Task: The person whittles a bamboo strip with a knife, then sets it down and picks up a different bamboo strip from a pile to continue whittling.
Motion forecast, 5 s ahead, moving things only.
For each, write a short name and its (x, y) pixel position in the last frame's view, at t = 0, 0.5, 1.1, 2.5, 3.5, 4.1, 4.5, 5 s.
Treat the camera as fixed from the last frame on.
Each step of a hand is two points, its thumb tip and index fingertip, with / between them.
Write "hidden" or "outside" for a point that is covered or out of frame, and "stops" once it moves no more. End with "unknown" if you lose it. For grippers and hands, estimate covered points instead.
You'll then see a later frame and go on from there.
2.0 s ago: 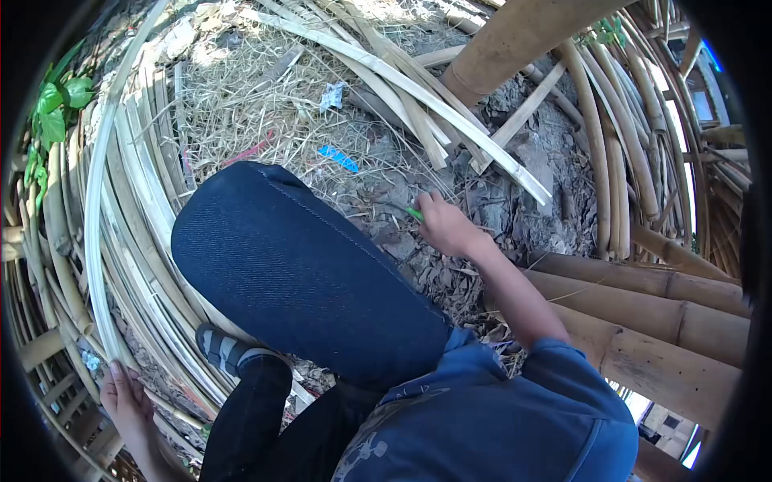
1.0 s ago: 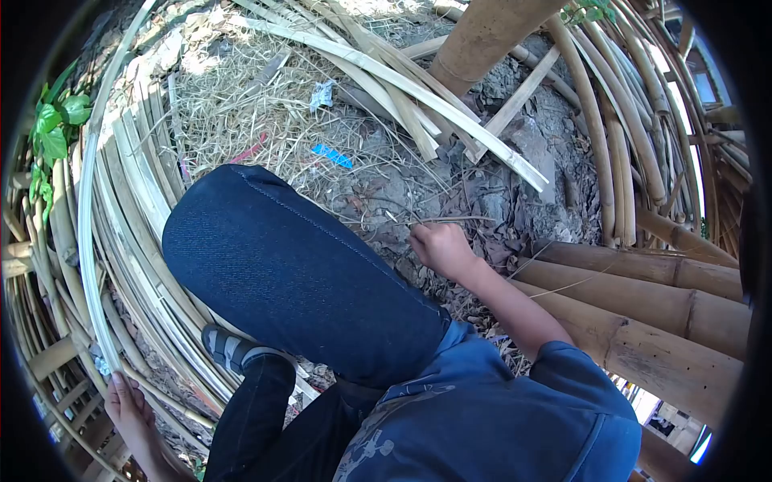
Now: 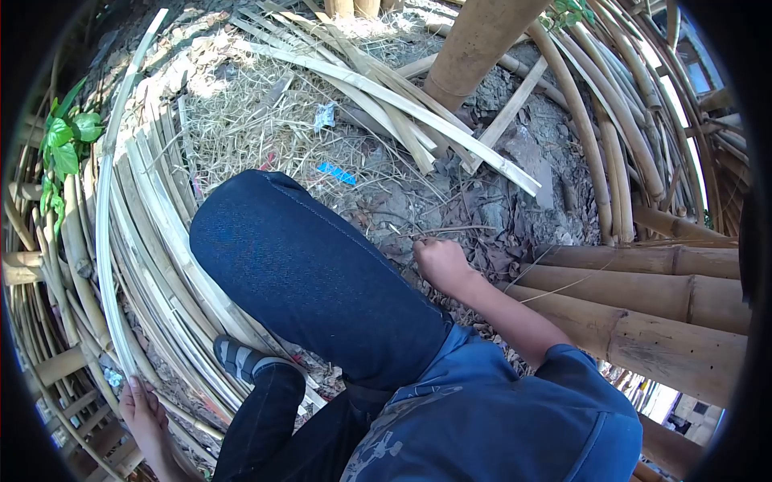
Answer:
long pale bamboo strip: (103, 211) (97, 217) (57, 260) (78, 326) (43, 300) (46, 257) stops
knife with green handle: hidden (428, 241) (399, 62) (41, 225) (91, 331) (99, 347) (96, 336) (101, 339)
left hand: (128, 377)/(144, 392) (125, 375)/(143, 388) (104, 381)/(126, 393) (106, 395)/(138, 387) (108, 392)/(85, 385) (119, 387)/(104, 379) (121, 390)/(100, 376) (123, 393)/(107, 384)
right hand: (418, 254)/(425, 253) (430, 247)/(434, 242) (422, 96)/(385, 81) (44, 241)/(60, 256) (97, 350)/(101, 319) (105, 361)/(100, 324) (103, 353)/(99, 311) (102, 348)/(101, 303)

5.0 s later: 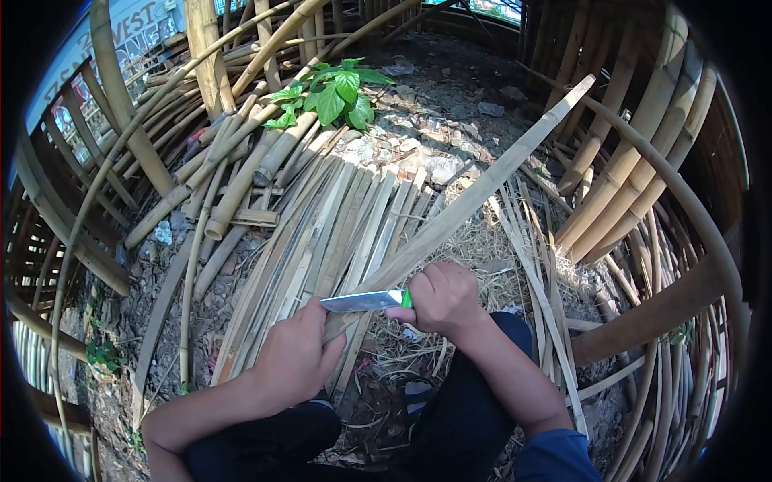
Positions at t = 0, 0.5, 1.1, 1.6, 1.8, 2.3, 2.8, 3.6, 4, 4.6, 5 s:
long pale bamboo strip: (442, 227) (433, 209) (417, 213) (421, 212) (416, 213) (412, 210) (429, 230) (414, 203) (421, 203) (426, 211) (427, 234)
knife with green handle: (386, 300) (497, 219) (385, 280) (380, 281) (380, 275) (394, 256) (487, 182) (466, 192) (403, 248) (406, 243) (461, 191)
left hand: (339, 337)/(324, 312) (324, 334)/(310, 323) (340, 323)/(327, 328) (333, 329)/(324, 327) (327, 324)/(321, 317) (322, 328)/(315, 321) (329, 340)/(322, 336) (326, 324)/(317, 335) (337, 322)/(327, 335) (341, 322)/(334, 338) (343, 337)/(331, 348)
right hand: (383, 305)/(427, 295) (498, 227)/(482, 258) (384, 290)/(416, 289) (380, 295)/(409, 287) (382, 287)/(410, 272) (398, 267)/(418, 270) (492, 191)/(491, 214) (464, 200)/(473, 216) (402, 259)/(424, 259) (417, 245)/(426, 257) (470, 199)/(472, 222)

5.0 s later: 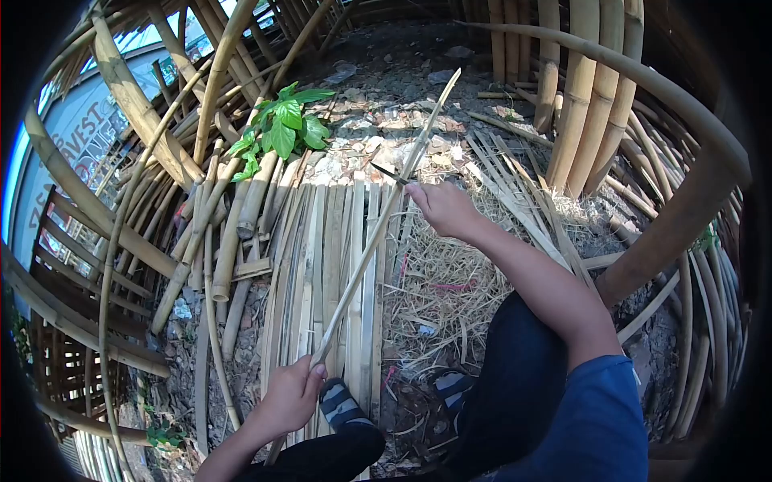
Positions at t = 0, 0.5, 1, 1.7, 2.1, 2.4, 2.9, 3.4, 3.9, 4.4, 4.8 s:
long pale bamboo strip: (374, 241) (362, 243) (334, 226) (341, 199) (338, 215) (351, 219) (374, 197) (349, 205) (356, 212) (358, 211) (364, 221)
knife with green handle: (401, 181) (387, 186) (338, 278) (349, 272) (377, 198) (406, 164) (476, 136) (342, 265) (410, 140) (356, 263) (421, 157)
left hand: (322, 365)/(318, 377) (312, 358)/(321, 375) (304, 355)/(320, 369) (302, 359)/(318, 376) (306, 360)/(321, 383) (312, 366)/(325, 388) (305, 385)/(323, 409) (301, 363)/(324, 389) (309, 372)/(328, 395) (314, 364)/(332, 387) (317, 371)/(332, 393)
right hand: (409, 186)/(427, 206) (395, 196)/(411, 215) (339, 297)/(363, 284) (355, 274)/(375, 270) (380, 214)/(400, 211) (411, 174)/(426, 185) (479, 142)/(479, 158) (347, 276)/(374, 261) (409, 164)/(422, 176) (359, 275)/(382, 259) (421, 171)/(435, 182)

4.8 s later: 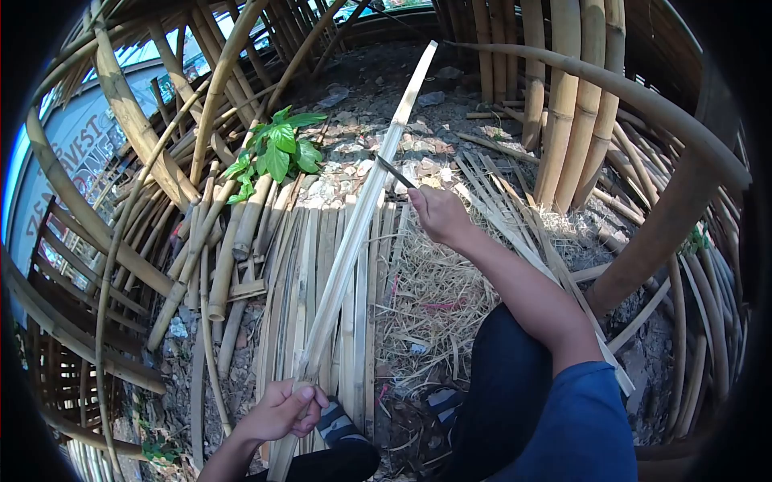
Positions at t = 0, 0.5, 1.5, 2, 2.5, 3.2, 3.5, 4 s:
long pale bamboo strip: (351, 243) (347, 244) (354, 241) (357, 240) (363, 245) (346, 248) (348, 266) (284, 221)
knife with green handle: (405, 182) (388, 197) (407, 174) (415, 166) (430, 170) (411, 161) (426, 116) (422, 116)
left hand: (309, 383)/(323, 405) (307, 385)/(322, 406) (308, 390)/(323, 410) (308, 387)/(322, 407) (308, 386)/(323, 409) (304, 381)/(315, 401) (306, 386)/(314, 403) (252, 362)/(272, 385)
right hand: (405, 195)/(419, 205) (391, 211)/(408, 222) (410, 185)/(421, 196) (414, 187)/(430, 197) (428, 175)/(454, 182) (417, 168)/(443, 154) (431, 117)/(452, 106) (400, 121)/(410, 151)

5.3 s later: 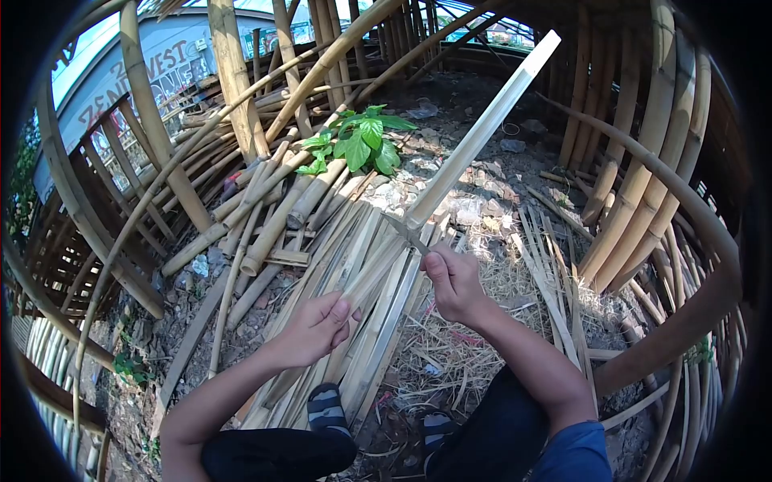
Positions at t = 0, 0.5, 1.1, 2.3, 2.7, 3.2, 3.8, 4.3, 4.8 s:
long pale bamboo strip: (404, 231) (396, 241) (334, 206) (423, 226) (420, 248) (425, 260) (425, 284) (432, 306) (398, 264)
knife with green handle: (417, 243) (406, 247) (462, 231) (423, 253) (476, 215) (491, 226) (536, 215) (567, 242) (405, 279)
left hand: (347, 298)/(358, 320) (342, 305)/(342, 334) (297, 275)/(305, 306) (352, 321)/(350, 349) (347, 335)/(343, 362) (345, 350)/(334, 378) (322, 376)/(313, 401) (307, 373)/(297, 395) (330, 338)/(325, 363)
right hand: (426, 254)/(427, 267) (419, 255)/(434, 270) (460, 239)/(467, 254) (423, 261)/(441, 262) (476, 223)/(488, 233) (492, 230)/(504, 235) (534, 219)/(543, 228) (574, 238)/(573, 257) (407, 289)/(427, 293)

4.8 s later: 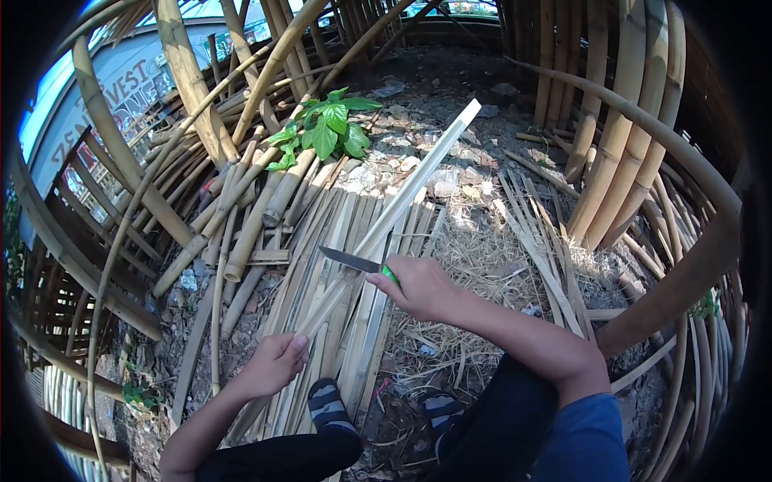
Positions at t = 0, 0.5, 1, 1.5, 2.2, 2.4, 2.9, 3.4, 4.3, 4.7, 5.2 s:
long pale bamboo strip: (364, 251) (368, 273) (365, 265) (351, 268) (357, 270) (358, 271) (357, 273) (355, 277) (358, 280) stops
knife with green handle: (372, 266) (416, 216) (367, 279) (419, 220) (373, 269) (375, 270) (381, 268) (409, 243) (389, 254) (382, 268) (403, 243)
left hand: (305, 338)/(305, 364) (308, 354)/(302, 381) (307, 343)/(299, 362) (291, 341)/(286, 362) (302, 344)/(291, 361) (303, 345)/(292, 363) (302, 347)/(291, 364) (299, 352)/(289, 367) (303, 352)/(293, 368) stops
right hand: (373, 277)/(398, 277) (410, 229)/(429, 235) (368, 291)/(392, 286) (421, 229)/(435, 242) (375, 279)/(395, 282) (376, 279)/(397, 281) (381, 277)/(404, 278) (412, 251)/(431, 260) (394, 267)/(412, 275) (387, 274)/(407, 279) (408, 257)/(426, 260)

